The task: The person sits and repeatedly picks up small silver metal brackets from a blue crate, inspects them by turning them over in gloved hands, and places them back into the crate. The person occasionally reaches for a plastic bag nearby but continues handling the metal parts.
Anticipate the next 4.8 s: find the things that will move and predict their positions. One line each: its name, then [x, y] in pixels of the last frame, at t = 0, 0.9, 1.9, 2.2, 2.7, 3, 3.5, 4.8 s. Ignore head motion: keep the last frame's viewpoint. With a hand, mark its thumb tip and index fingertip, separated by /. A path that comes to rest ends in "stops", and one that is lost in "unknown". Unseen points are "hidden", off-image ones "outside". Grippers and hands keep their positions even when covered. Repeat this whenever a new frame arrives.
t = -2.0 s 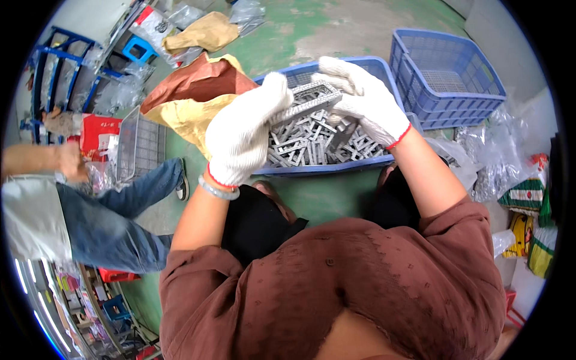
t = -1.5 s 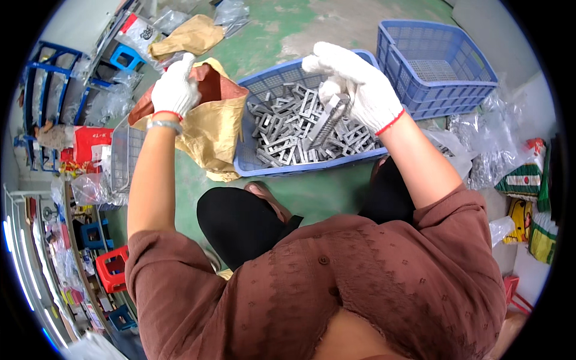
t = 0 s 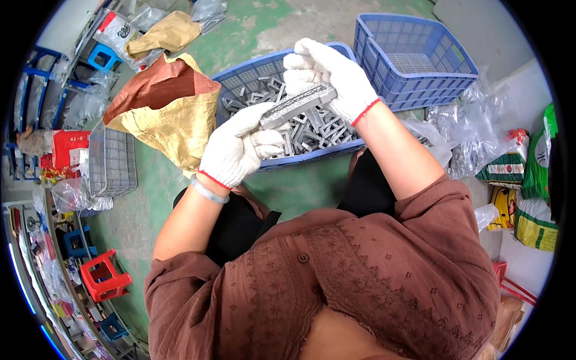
silver metal bracket: [299, 105] [293, 106] [282, 109] [276, 105] [269, 105] [296, 87] [435, 88] hidden
translucent plastic bag of metal parts: [428, 141] [428, 141] [428, 141] [428, 141] [428, 141] [428, 141] [428, 141] [414, 145]
left hand: [253, 109]/[275, 105] [263, 106]/[274, 99] [267, 140]/[260, 84] [246, 128]/[245, 87] [241, 127]/[244, 86] [259, 119]/[253, 87] [261, 121]/[257, 93] [263, 143]/[265, 120]
right hand: [312, 42]/[297, 52] [302, 46]/[293, 64] [303, 98]/[295, 46] [299, 99]/[293, 43] [302, 99]/[281, 73] [325, 85]/[297, 65] [457, 106]/[460, 64] [447, 139]/[449, 142]

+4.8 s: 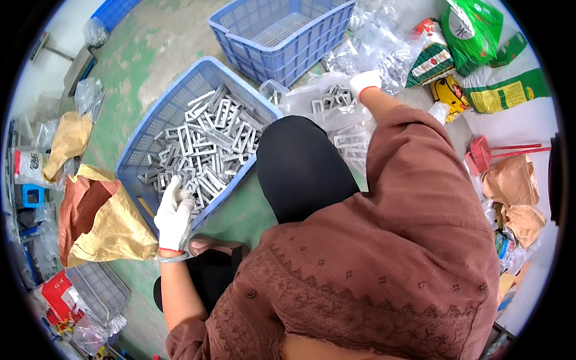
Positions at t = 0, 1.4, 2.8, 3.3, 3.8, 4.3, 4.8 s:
bunch of silver metal brackets: hidden hidden [175, 171] [169, 172] [176, 174] [176, 177] [153, 181]
translucent plastic bag of metal parts: [328, 102] [334, 88] stops
left hand: [188, 201]/[177, 179] [178, 202]/[171, 186] [179, 199]/[171, 176] [172, 200]/[157, 176] [169, 194]/[158, 167] [156, 203]/[154, 176] [119, 199]/[124, 181]
right hand: [356, 75]/[360, 77] [235, 149]/[237, 123] [197, 162]/[176, 132] [199, 164]/[156, 131] [201, 179]/[195, 155] [199, 171]/[177, 156] [194, 169]/[176, 150]

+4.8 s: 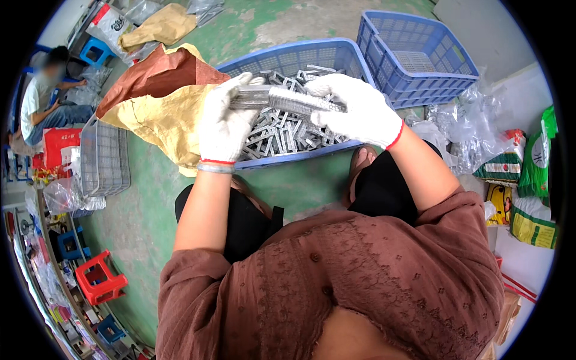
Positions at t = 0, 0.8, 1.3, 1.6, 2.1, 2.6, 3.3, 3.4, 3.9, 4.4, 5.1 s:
bunch of silver metal brackets: [275, 98] [308, 107] [303, 103] [300, 103] [298, 101] [289, 98] [277, 115] [272, 117] [265, 122] [268, 122] [279, 155]
silver metal bracket: hidden [334, 134] [331, 131] [329, 131] [329, 129] [321, 126] [317, 136] [312, 140] [307, 149] [302, 157] [312, 100]
left hand: [226, 89]/[241, 79] [285, 119]/[283, 87] [281, 117]/[281, 97] [281, 114]/[279, 98] [277, 108]/[276, 93] [268, 103]/[272, 92] [253, 85]/[275, 79] [252, 84]/[275, 74] [229, 81]/[267, 74] [233, 79]/[266, 77] [286, 114]/[299, 102]
right hand: [320, 115]/[314, 89] [321, 86]/[314, 103] [316, 75]/[310, 103] [316, 72]/[311, 97] [315, 75]/[308, 97] [312, 68]/[305, 92] [304, 99]/[291, 100] [297, 107]/[289, 111] [284, 138]/[287, 139] [286, 141]/[286, 139] [338, 50]/[318, 35]

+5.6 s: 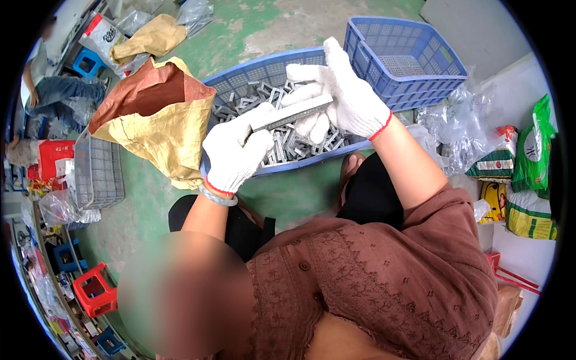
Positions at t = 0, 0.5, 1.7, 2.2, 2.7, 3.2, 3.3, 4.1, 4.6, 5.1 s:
bunch of silver metal brackets: hidden hidden [242, 161] [233, 127] [274, 126] [387, 91] [425, 103] hidden hidden hidden
silver metal bracket: [292, 112] [289, 114] [192, 63] hidden hidden hidden hidden hidden hidden hidden
translucent plastic bag of metal parts: [423, 140] [423, 140] [423, 140] [423, 140] [423, 140] [423, 140] [423, 140] [406, 147] [412, 141] [417, 151]
left hand: [266, 134]/[266, 108] [263, 135]/[261, 107] [228, 123]/[249, 127] [203, 105]/[230, 100] [248, 127]/[262, 105] [226, 96]/[239, 99] [243, 108]/[250, 109] [247, 145]/[254, 139] [250, 149]/[258, 139] [254, 146]/[251, 140]
right hand: [332, 43]/[291, 79] [330, 46]/[287, 71] [186, 47]/[194, 47] [232, 171]/[226, 102] [270, 168]/[265, 129] [391, 125]/[378, 93] [431, 129]/[428, 98] [414, 147]/[415, 139] [402, 162]/[409, 155] [404, 169]/[405, 170]

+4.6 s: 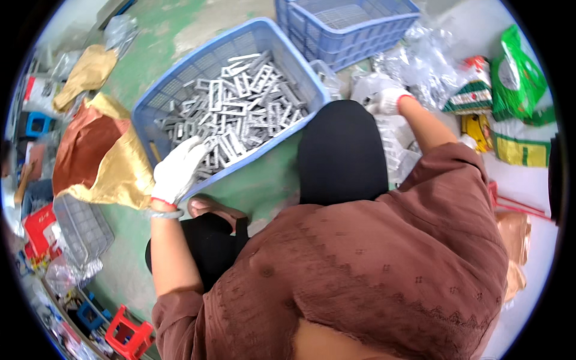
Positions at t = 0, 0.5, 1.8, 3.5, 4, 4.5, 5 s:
bunch of silver metal brackets: hidden hidden hidden hidden hidden [266, 115] [230, 81]
translucent plastic bag of metal parts: [373, 92] [384, 101] [378, 106] [388, 76] stops
left hand: [199, 159]/[204, 146] [201, 156]/[199, 149] [204, 165]/[203, 162] [183, 172]/[187, 158] [180, 169]/[184, 155] [182, 156]/[190, 143] [190, 118]/[203, 115]
right hand: [368, 117]/[374, 107] [373, 124]/[374, 123] [399, 89]/[405, 97] [254, 139]/[254, 128] [255, 130]/[252, 124] [268, 107]/[257, 108] [236, 65]/[224, 55]

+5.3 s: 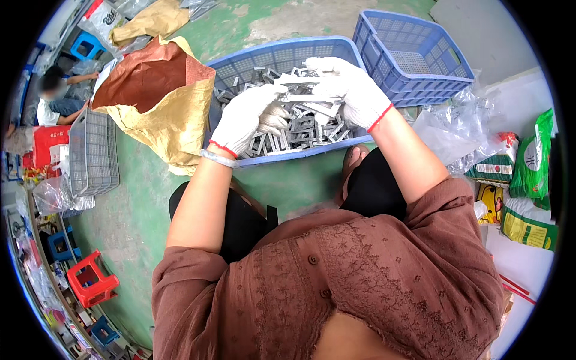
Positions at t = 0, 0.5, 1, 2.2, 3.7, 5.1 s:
bunch of silver metal brackets: [308, 94] [305, 95] [300, 88] [288, 112] [281, 114] [284, 110]
left hand: [271, 91]/[283, 92] [276, 108]/[281, 75] [273, 102]/[276, 83] [279, 96]/[292, 88] [259, 105]/[269, 90] [257, 101]/[269, 92]
right hand: [320, 78]/[311, 66] [323, 73]/[306, 68] [320, 56]/[303, 66] [319, 90]/[301, 59] [347, 48]/[335, 49] [351, 69]/[340, 62]

